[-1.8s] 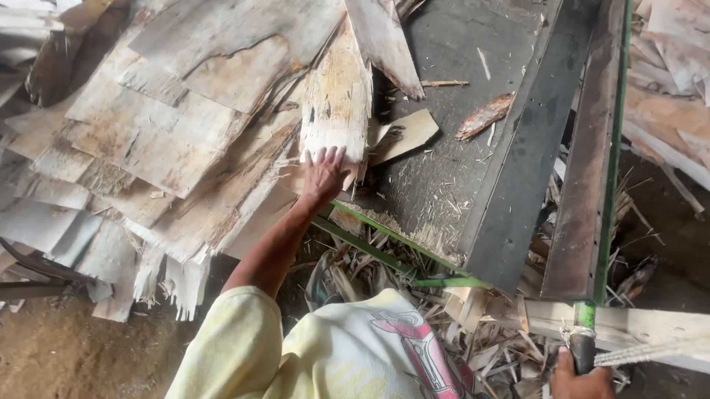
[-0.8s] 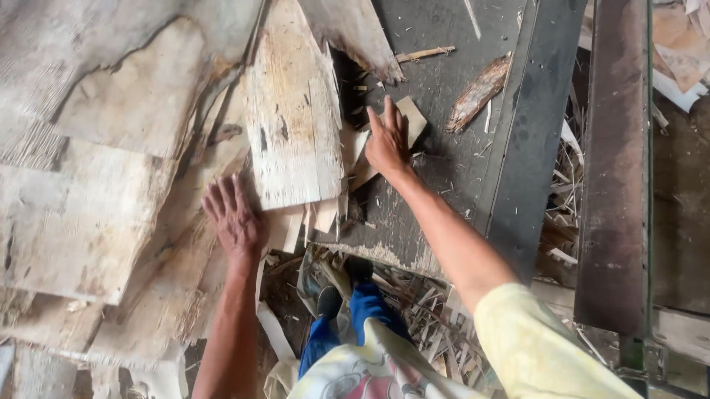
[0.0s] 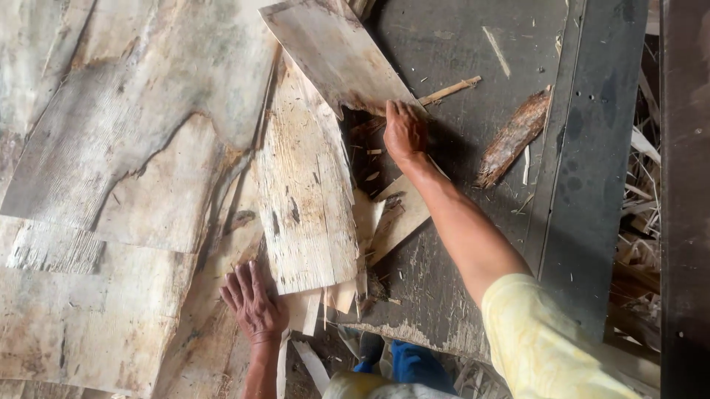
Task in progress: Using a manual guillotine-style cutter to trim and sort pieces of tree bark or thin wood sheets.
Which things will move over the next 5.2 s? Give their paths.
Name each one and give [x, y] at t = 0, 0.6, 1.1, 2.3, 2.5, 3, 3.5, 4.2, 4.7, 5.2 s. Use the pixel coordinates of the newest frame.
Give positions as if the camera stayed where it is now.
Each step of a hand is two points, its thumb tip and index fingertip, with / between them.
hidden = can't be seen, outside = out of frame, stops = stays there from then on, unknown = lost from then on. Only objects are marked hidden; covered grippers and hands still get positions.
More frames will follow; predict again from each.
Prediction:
rectangular veneer piece with a ragged brown end: [338, 58] [385, 195] [385, 195] [532, 170] [512, 204] [358, 359] outside [360, 397] outside outside
reddish-brown bark piece: [514, 137] [504, 123] [494, 127] hidden hidden hidden hidden hidden hidden hidden
small pale veneer piece with a clipped corner: [402, 211] [402, 211] [402, 211] [402, 211] [402, 211] [402, 211] [382, 211] [439, 356] [439, 356] [404, 351]
left hand: [271, 290]/[250, 262] [268, 286]/[246, 257] [264, 282]/[244, 257] [265, 276]/[246, 257] [273, 264]/[257, 245] outside/[273, 371] outside outside outside outside
right hand: [390, 117]/[393, 98] [471, 155]/[515, 137] [464, 158]/[467, 161] [542, 217]/[556, 218] [511, 273]/[517, 271] [378, 393]/[370, 365] [380, 213]/[381, 215] [529, 287]/[537, 269] [445, 272]/[474, 262] [430, 301]/[432, 286]

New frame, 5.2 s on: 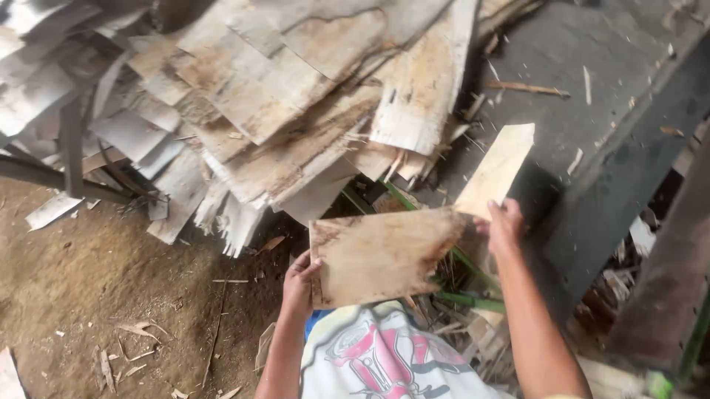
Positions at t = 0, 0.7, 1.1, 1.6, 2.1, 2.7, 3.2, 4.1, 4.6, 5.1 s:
rectangular veneer piece with a ragged brown end: [379, 255] [353, 248] [366, 228] [511, 272] [550, 272] [554, 248] [547, 252] [529, 282] hidden hidden
small pale veneer piece with a clipped corner: [497, 170] [198, 1] hidden hidden hidden hidden hidden hidden hidden hidden
green cutter blade arm with black handle: [671, 260] [671, 260] [671, 260] [671, 260] [688, 300] [645, 286] [653, 289] [689, 251] [655, 290] [672, 257]
left hand: [318, 257]/[319, 246] [301, 263]/[301, 248] [309, 235]/[313, 222] [458, 236]/[461, 226] [515, 235]/[512, 230] [525, 215]/[527, 215] [518, 217]/[517, 217] [498, 269]/[493, 255] [475, 134]/[439, 112] [428, 260]/[422, 250]
right hand: [490, 202]/[493, 200] [250, 5]/outside [370, 206]/[370, 194] [523, 374]/[522, 365] outside outside outside outside outside/[569, 392] [594, 384]/[600, 376]

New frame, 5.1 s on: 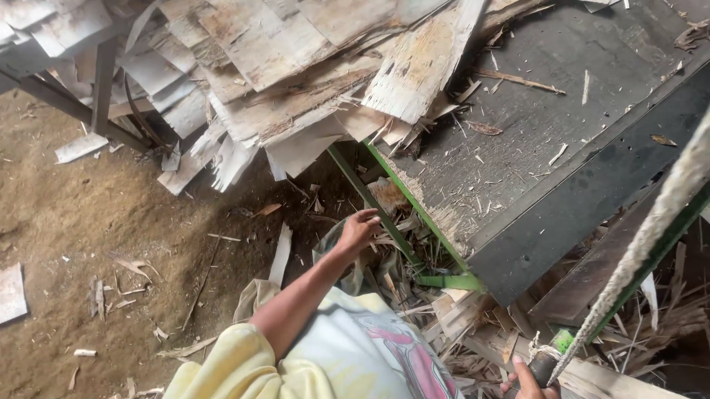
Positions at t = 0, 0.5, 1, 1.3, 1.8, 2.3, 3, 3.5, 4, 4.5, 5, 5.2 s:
green cutter blade arm with black handle: [632, 255] [629, 235] stops
large H-shaped veneer sheet: outside outside outside outside outside outside outside outside [462, 44] [463, 77] [450, 97] [452, 95]
left hand: [377, 217]/[377, 209] [351, 144]/[349, 138] [336, 124]/[336, 119] [324, 99]/[323, 96] [315, 11]/[296, 5] outside outside outside [446, 183]/[451, 180] [394, 154]/[394, 126] [310, 134]/[294, 105] [298, 126]/[291, 117]

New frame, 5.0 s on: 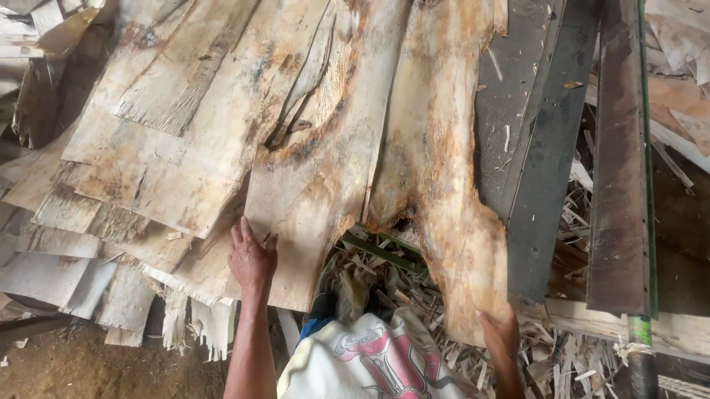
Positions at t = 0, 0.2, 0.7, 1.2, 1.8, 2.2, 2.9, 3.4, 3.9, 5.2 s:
green cutter blade arm with black handle: [623, 150] [623, 150] [623, 150] [623, 150] [623, 150] [623, 150] [623, 150] [623, 150] [623, 150] [608, 207]
large H-shaped veneer sheet: [388, 105] [387, 105] [396, 117] [462, 174] [481, 206] [537, 158] [541, 145] [490, 166] [498, 151] [531, 224]
left hand: [275, 235]/[239, 214] [257, 234]/[240, 226] [263, 229]/[247, 237] [285, 266]/[278, 265] [302, 294]/[296, 290] [327, 279]/[312, 293] [300, 262]/[287, 264] [306, 263]/[295, 258] [401, 274]/[398, 271] [447, 312]/[449, 310]
right hand: [475, 311]/[509, 302] [462, 301]/[507, 291] [490, 315]/[508, 316] [536, 363]/[538, 357] [529, 363]/[545, 356] [538, 352]/[544, 370] [549, 347]/[552, 346] [516, 390]/[515, 396] [520, 382]/[531, 373] [612, 397]/[616, 366]

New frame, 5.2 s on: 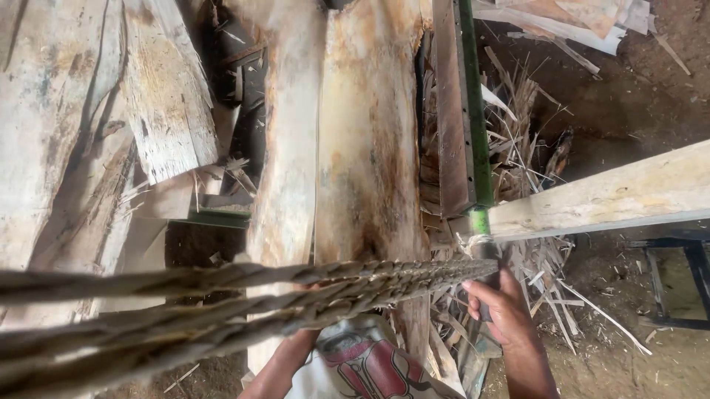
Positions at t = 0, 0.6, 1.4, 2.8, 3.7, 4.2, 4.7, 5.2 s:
green cutter blade arm with black handle: [461, 105] [464, 106] [455, 120] [462, 132] [439, 130] [453, 136] [450, 147] [445, 159]
large H-shaped veneer sheet: [331, 150] [339, 129] [331, 123] [334, 109] [337, 86] [350, 98] [335, 107] [337, 123]
left hand: [330, 262]/[337, 260] [344, 261]/[352, 261] [215, 297]/[212, 286] [212, 223]/[210, 217] [246, 166]/[244, 159] [240, 170]/[236, 168] [344, 184]/[339, 154] [409, 194]/[393, 160]
right hand: [468, 285]/[476, 254] [475, 279]/[477, 252] [458, 290]/[465, 269] [467, 287]/[472, 281] [442, 290]/[451, 269] [439, 289]/[445, 276] [452, 283]/[460, 264] [439, 274]/[450, 260]

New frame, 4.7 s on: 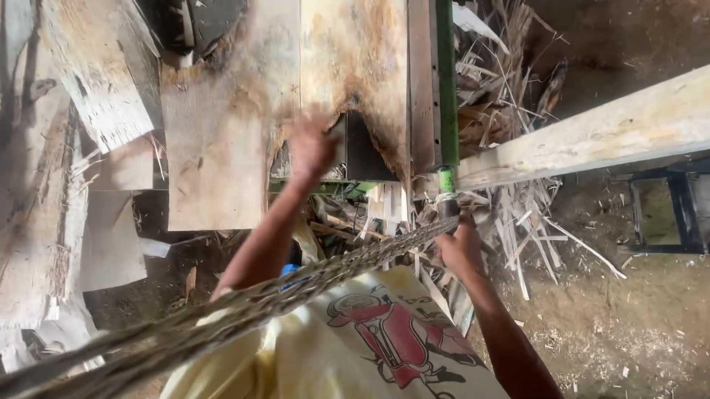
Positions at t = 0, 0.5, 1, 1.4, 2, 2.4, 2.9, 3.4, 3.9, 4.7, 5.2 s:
green cutter blade arm with black handle: [433, 83] [429, 98] [445, 105] [455, 71] stops
large H-shaped veneer sheet: [305, 44] [308, 64] [305, 65] [308, 50] [311, 60] [301, 69] [301, 68] [291, 1] [291, 1] [299, 8] [284, 74]
pale veneer offcut with a pointed tip: hidden hidden hidden hidden hidden hidden [474, 120] [647, 83] [95, 39] [72, 118] [72, 118]
left hand: [324, 136]/[315, 102] [394, 143]/[376, 105] [393, 139]/[375, 105] [395, 134]/[373, 104] [399, 132]/[373, 101] [397, 127]/[371, 96] [396, 127]/[371, 97] [402, 172]/[367, 105] [205, 177]/[190, 203] [178, 264]/[170, 272] unknown
right hand: [440, 235]/[450, 215] [427, 227]/[439, 212] [443, 232]/[451, 213] [453, 195]/[437, 186] [438, 180]/[434, 175] [435, 196]/[437, 192] [472, 197]/[475, 194] [652, 143]/[687, 122] [445, 125]/[439, 79] [395, 192]/[412, 182] [371, 210]/[382, 208]

